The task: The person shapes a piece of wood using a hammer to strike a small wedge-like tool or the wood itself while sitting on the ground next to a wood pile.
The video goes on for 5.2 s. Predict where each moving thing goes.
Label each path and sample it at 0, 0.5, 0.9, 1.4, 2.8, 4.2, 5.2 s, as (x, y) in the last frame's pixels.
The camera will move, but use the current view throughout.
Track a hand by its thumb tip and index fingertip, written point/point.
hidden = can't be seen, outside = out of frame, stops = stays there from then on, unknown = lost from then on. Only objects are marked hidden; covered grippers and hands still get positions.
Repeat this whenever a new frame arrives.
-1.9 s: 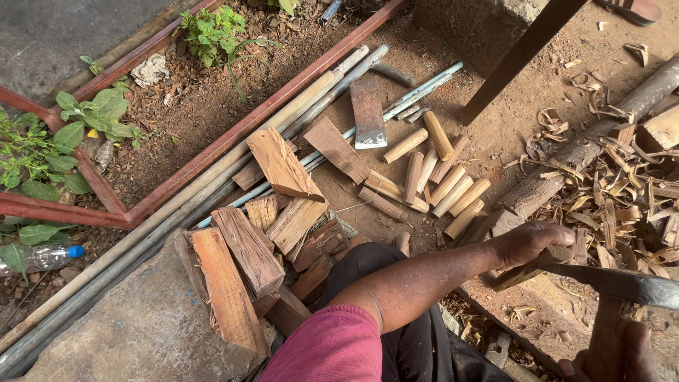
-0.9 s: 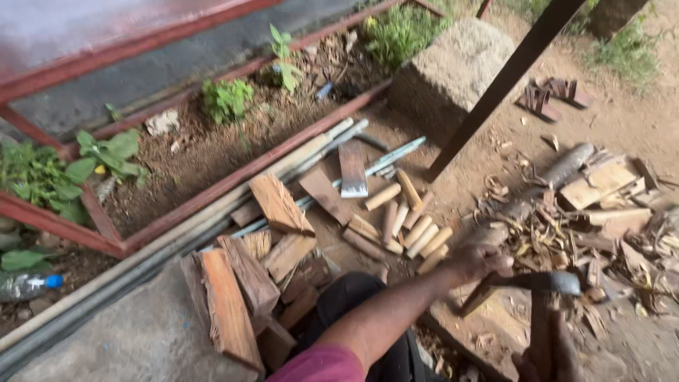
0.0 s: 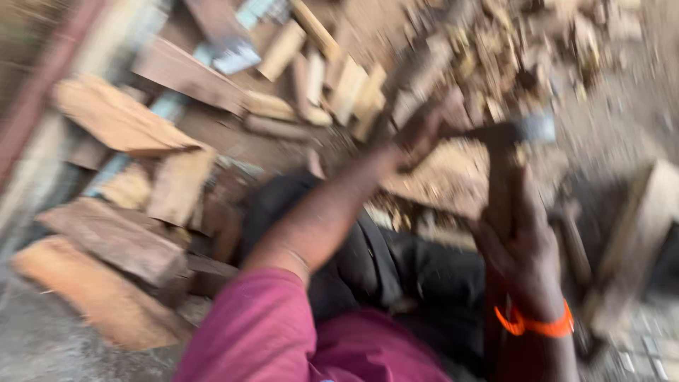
adze hammer with steel head and wooden handle: (505, 175) (519, 177) (649, 219) (606, 219) (508, 199) (475, 197) (513, 188)
short faceted wooden peg blank: (424, 143) (436, 144) (450, 154) (448, 158) (445, 152) (437, 159) (448, 153)
left hand: (457, 160)/(461, 170) (453, 117)/(462, 115) (470, 121)/(471, 132) (465, 121)/(470, 134) (461, 114)/(465, 131) (455, 117)/(464, 140) (462, 111)/(469, 128)
right hand: (486, 231)/(532, 175) (491, 229)/(539, 175) (561, 265)/outside (533, 263)/(618, 214) (484, 238)/(522, 190) (466, 236)/(491, 198) (510, 239)/(564, 183)

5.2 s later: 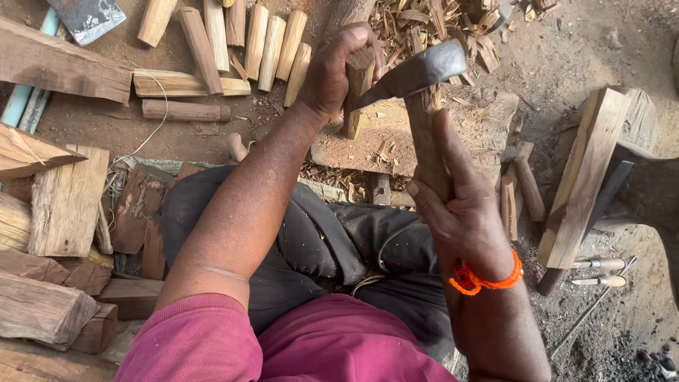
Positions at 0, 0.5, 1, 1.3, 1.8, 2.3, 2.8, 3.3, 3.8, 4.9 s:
adze hammer with steel head and wooden handle: (428, 127) (409, 113) (380, 95) (389, 100) (395, 103) (392, 108) (400, 121) (419, 135) (414, 137) (496, 109)
short faceted wooden peg blank: (358, 91) (317, 81) (328, 75) (342, 80) (338, 80) (351, 83) (347, 81) (365, 89) (369, 82) (361, 73)
left hand: (362, 33)/(378, 53) (323, 0)/(347, 28) (337, 20)/(344, 34) (351, 37)/(353, 50) (345, 39)/(352, 45) (366, 41)/(362, 59) (358, 21)/(361, 39) (369, 35)/(385, 51) (369, 31)/(383, 34) (357, 23)/(373, 36)
right hand: (433, 187)/(481, 112) (408, 178)/(434, 107) (375, 141)/(391, 80) (416, 99)/(413, 70) (428, 128)/(402, 114) (403, 167)/(391, 147) (405, 182)/(423, 128) (417, 194)/(433, 130) (409, 196)/(434, 129) (449, 193)/(507, 122)

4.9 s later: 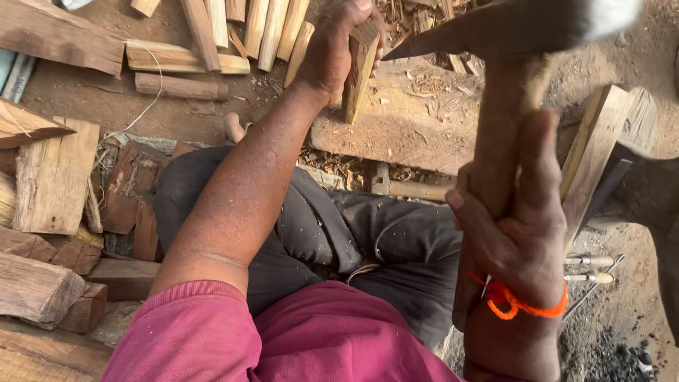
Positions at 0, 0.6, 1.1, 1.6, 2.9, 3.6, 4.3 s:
adze hammer with steel head and wooden handle: (505, 117) (452, 125) (418, 130) (413, 125) (443, 117) (483, 114) (422, 129)
short faceted wooden peg blank: (360, 70) (351, 69) (351, 69) (358, 58) (363, 84) (360, 80) (356, 76)
left hand: (361, 16)/(375, 32) (341, 3)/(365, 21) (339, 4)/(362, 18) (356, 3)/(373, 15) (371, 31)/(380, 56) (365, 28)/(374, 49) (358, 13)/(368, 34)
right hand: (448, 202)/(518, 130) (416, 200)/(460, 129) (405, 198)/(433, 131) (404, 201)/(426, 135) (424, 193)/(461, 117) (438, 198)/(499, 118) (406, 197)/(432, 130)

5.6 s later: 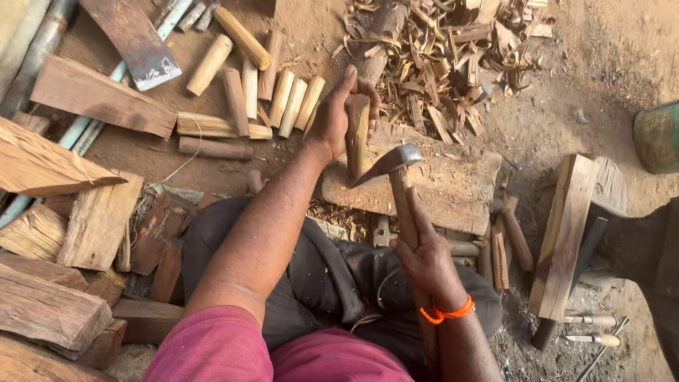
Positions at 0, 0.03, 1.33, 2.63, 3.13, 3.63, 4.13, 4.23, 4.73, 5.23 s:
adze hammer with steel head and wooden handle: (402, 196) (401, 195) (468, 144) (378, 183) (393, 173) (387, 184) (394, 182) (425, 166) (433, 155) (409, 174)
short faceted wooden peg blank: (358, 136) (358, 135) (348, 132) (343, 123) (347, 128) (345, 126) (351, 129) (354, 131) (352, 134) (358, 130)
left hand: (354, 70)/(370, 95) (355, 73)/(370, 96) (355, 86)/(365, 105) (348, 74)/(358, 91) (352, 74)/(364, 92) (345, 72)/(359, 88) (352, 78)/(365, 95) (358, 84)/(366, 99) (362, 92)/(366, 104) (363, 87)/(365, 96)
right hand: (395, 237)/(416, 181) (395, 237)/(415, 181) (432, 219)/(483, 150) (385, 225)/(402, 160) (402, 223)/(422, 159) (391, 231)/(403, 170) (390, 232)/(409, 171) (410, 226)/(439, 167) (415, 220)/(451, 158) (402, 234)/(420, 176)

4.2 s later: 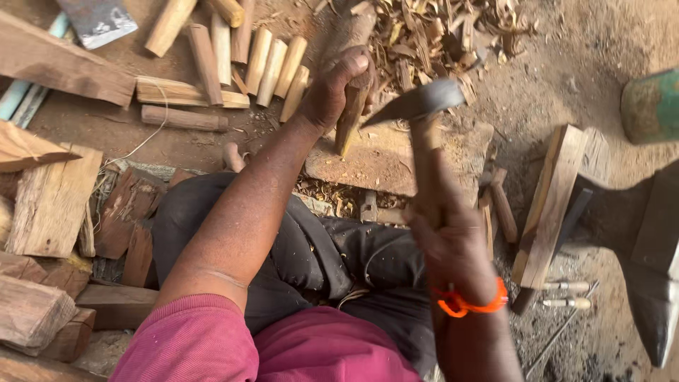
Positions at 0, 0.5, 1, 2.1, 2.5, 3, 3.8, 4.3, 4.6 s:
adze hammer with steel head and wooden handle: (428, 154) (439, 143) (409, 161) (481, 153) (445, 158) (450, 157) (398, 179) (429, 154) (409, 158)
left hand: (361, 61)/(367, 79) (364, 71)/(367, 84) (365, 65)/(365, 75) (373, 74)/(363, 80) (380, 77)/(365, 78) (378, 79)/(364, 80) (347, 41)/(361, 73) (362, 69)/(367, 85) (365, 72)/(367, 90)
right hand: (408, 216)/(443, 156) (414, 210)/(457, 147) (398, 222)/(421, 164) (431, 215)/(491, 151) (418, 214)/(463, 155) (417, 215)/(457, 154) (387, 227)/(411, 171) (408, 220)/(444, 153) (399, 214)/(425, 147)

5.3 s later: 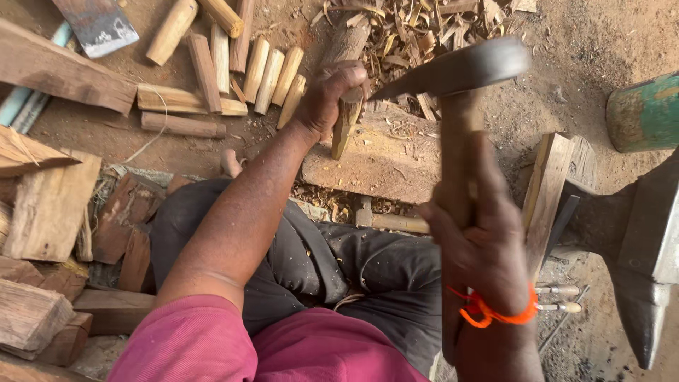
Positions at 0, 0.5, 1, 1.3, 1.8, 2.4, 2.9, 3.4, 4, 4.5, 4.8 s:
adze hammer with steel head and wooden handle: (459, 143) (461, 140) (439, 147) (390, 155) (385, 168) (423, 149) (390, 162) (389, 153) (391, 167) (423, 144) (410, 151)
short faceted wooden peg blank: (346, 122) (344, 117) (346, 108) (345, 110) (344, 109) (342, 98) (347, 107) (346, 111) (355, 114) stops
left hand: (360, 75)/(356, 91) (358, 70)/(360, 86) (356, 61)/(358, 79) (355, 60)/(363, 76) (350, 53)/(360, 68) (343, 47)/(356, 62) (351, 57)/(360, 71) (355, 65)/(357, 80) (375, 67)/(363, 77) (370, 68)/(355, 75) (370, 69)/(355, 78)
right hand: (425, 212)/(483, 137) (427, 210)/(486, 136) (413, 216)/(454, 149) (397, 209)/(425, 143) (385, 216)/(404, 153) (407, 213)/(440, 152) (384, 215)/(406, 153) (388, 213)/(403, 147) (390, 210)/(406, 150) (406, 202)/(437, 138) (401, 210)/(425, 147)

